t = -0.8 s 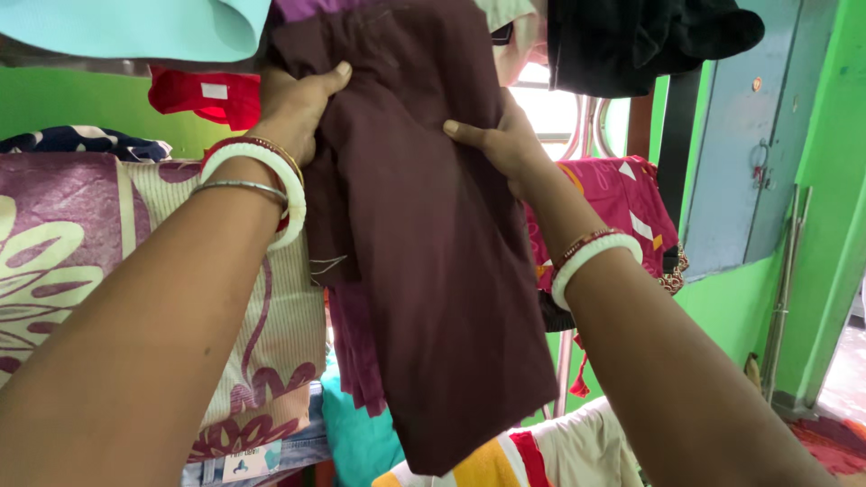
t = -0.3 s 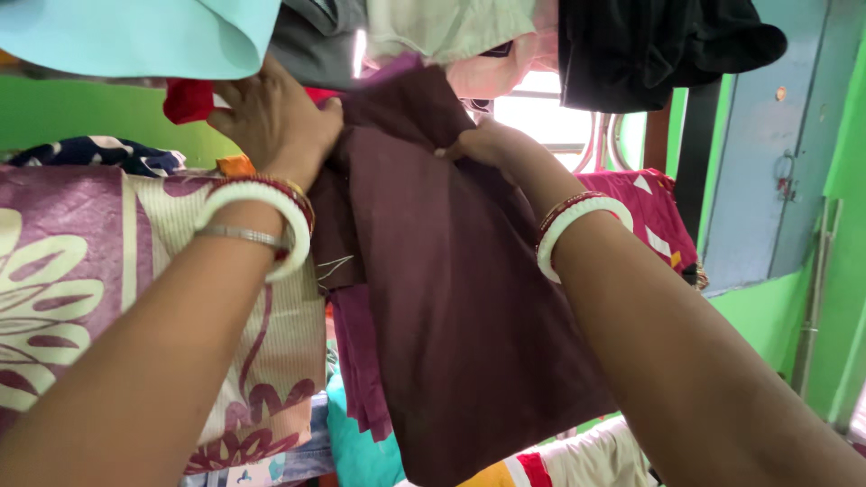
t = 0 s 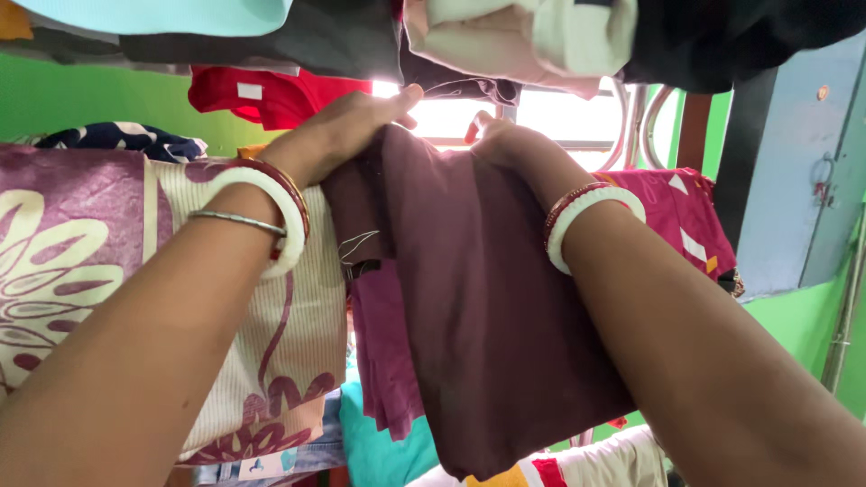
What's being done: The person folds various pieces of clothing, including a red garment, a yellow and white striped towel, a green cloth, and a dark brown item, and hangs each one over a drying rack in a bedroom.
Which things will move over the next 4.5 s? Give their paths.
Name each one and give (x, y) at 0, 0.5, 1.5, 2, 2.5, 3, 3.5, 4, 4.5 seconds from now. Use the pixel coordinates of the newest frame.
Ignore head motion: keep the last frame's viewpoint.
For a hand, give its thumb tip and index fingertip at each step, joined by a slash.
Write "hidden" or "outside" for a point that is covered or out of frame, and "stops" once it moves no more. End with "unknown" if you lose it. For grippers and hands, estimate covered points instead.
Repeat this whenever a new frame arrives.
dark brown folded garment: (494, 291) (490, 297) (463, 294) (467, 299) (473, 289) (501, 303) (466, 304) stops
left hand: (416, 107)/(409, 128) (465, 234)/(459, 137) (437, 242)/(437, 156) (412, 254)/(419, 155) (420, 254)/(418, 165) (446, 255)/(443, 145) (503, 263)/(513, 145) (533, 283)/(557, 163) outside/(861, 170)
right hand: (463, 162)/(474, 147) (486, 178)/(499, 177) (464, 253)/(451, 172) (487, 251)/(473, 175) (490, 248)/(486, 179) (493, 250)/(476, 148) (522, 219)/(518, 157) (563, 240)/(556, 174) (865, 335)/(843, 223)

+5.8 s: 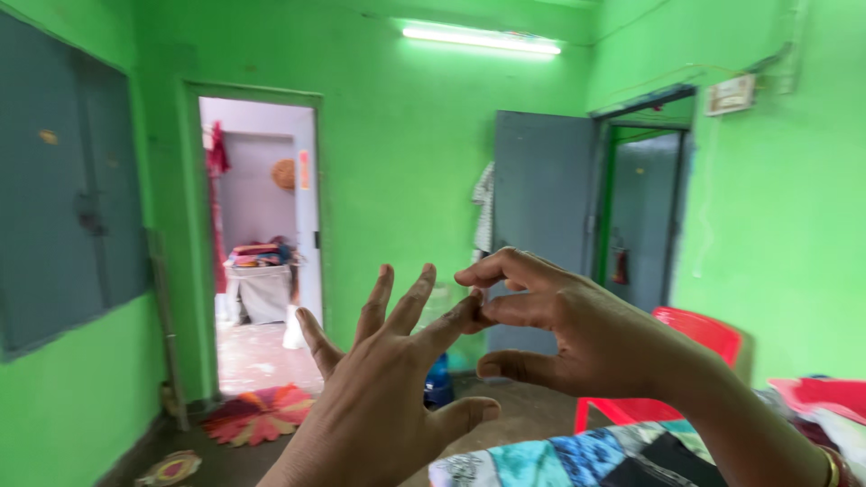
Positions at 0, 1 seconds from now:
left hand: (489, 418)/(476, 299) outside/(835, 428)
right hand: (480, 379)/(464, 331) outside/(807, 458)

